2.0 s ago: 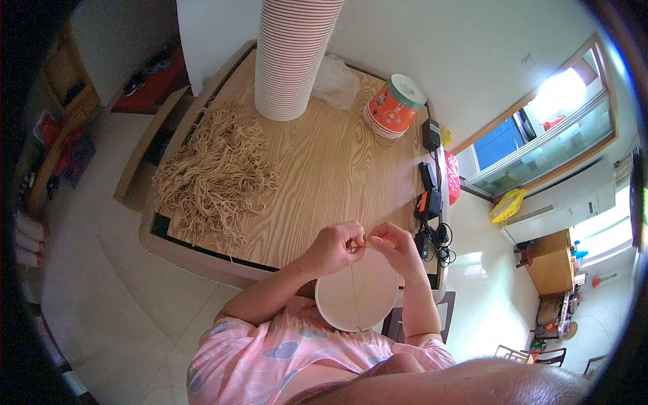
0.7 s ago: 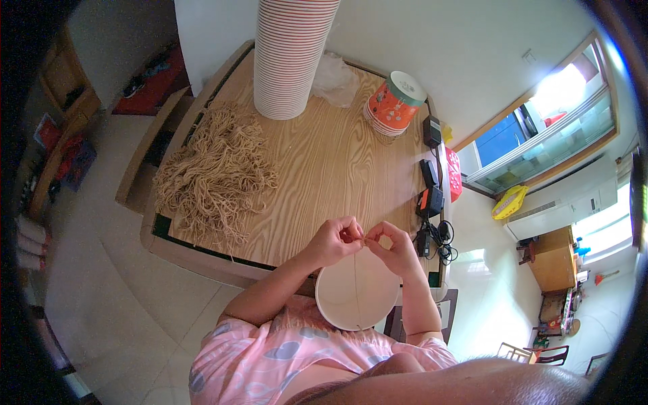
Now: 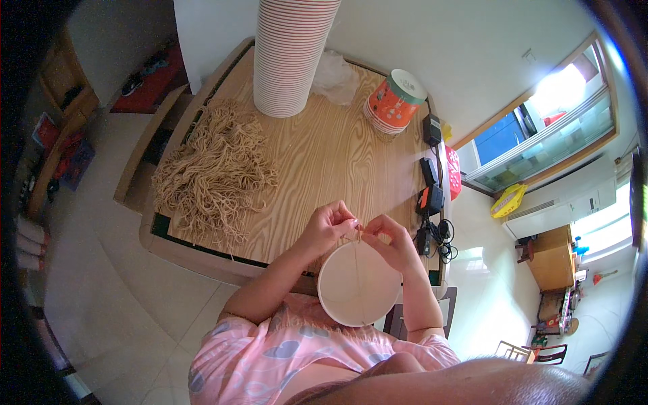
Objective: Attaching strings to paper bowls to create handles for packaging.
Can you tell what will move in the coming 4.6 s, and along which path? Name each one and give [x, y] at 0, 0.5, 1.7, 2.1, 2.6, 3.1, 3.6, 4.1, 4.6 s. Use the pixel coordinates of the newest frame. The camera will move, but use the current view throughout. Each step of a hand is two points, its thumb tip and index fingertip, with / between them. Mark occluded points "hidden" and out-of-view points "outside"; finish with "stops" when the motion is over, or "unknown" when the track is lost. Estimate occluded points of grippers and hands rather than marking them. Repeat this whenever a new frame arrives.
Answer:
paper bowl with white inside: [359, 283] [359, 286] [359, 277] [360, 275] [361, 273] stops
piece of tan string: [357, 275] [347, 277] [346, 266] [347, 265] [346, 261] [348, 259] [351, 257] [349, 264] [349, 263]
left hand: [354, 223]/[352, 223] [355, 215]/[352, 214] [351, 212]/[355, 208] [348, 222]/[353, 219] [348, 215]/[347, 214] [346, 213]/[350, 209] [352, 217]/[358, 208] [346, 215]/[354, 204] [348, 214]/[357, 201]

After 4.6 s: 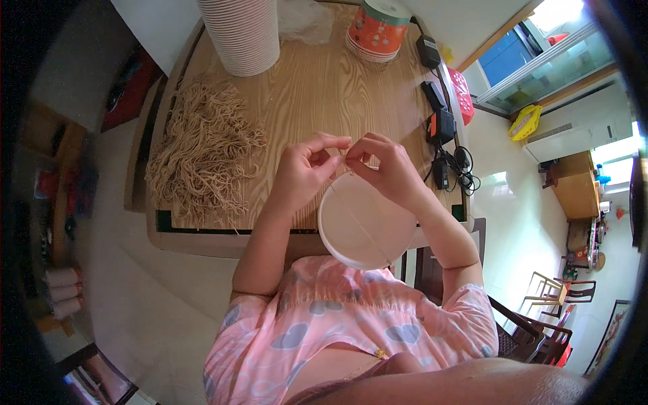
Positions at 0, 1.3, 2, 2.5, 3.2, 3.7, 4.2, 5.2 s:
left hand: [341, 158]/[349, 142] [339, 162]/[345, 142] [342, 163]/[346, 138] [339, 160]/[345, 137] [347, 169]/[344, 167] [349, 164]/[349, 163] [350, 162]/[346, 154] [353, 162]/[356, 158]
right hand: [351, 165]/[354, 158] [358, 164]/[362, 158] [349, 168]/[353, 160] [351, 163]/[352, 156] [360, 173]/[358, 166] [358, 167]/[359, 163] [356, 166]/[356, 160] [368, 157]/[363, 158]

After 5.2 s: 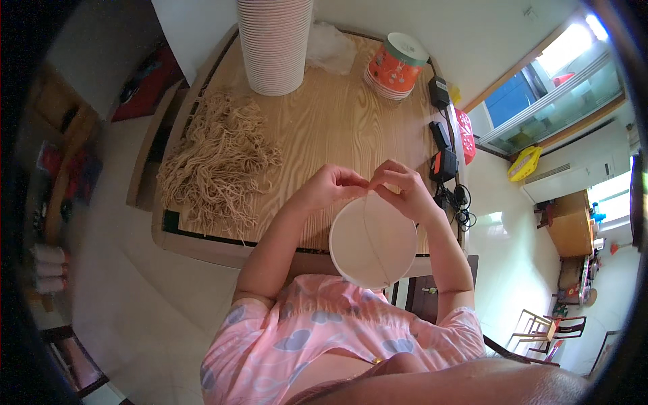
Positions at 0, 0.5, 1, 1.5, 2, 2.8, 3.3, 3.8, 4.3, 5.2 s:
left hand: [363, 191]/[366, 187] [365, 193]/[363, 190] [365, 188]/[366, 185] [365, 189]/[365, 186] [366, 190]/[367, 188] [361, 191]/[362, 188] [366, 180]/[367, 176] [364, 182]/[364, 173] [367, 186]/[369, 180] [369, 191]/[368, 190]

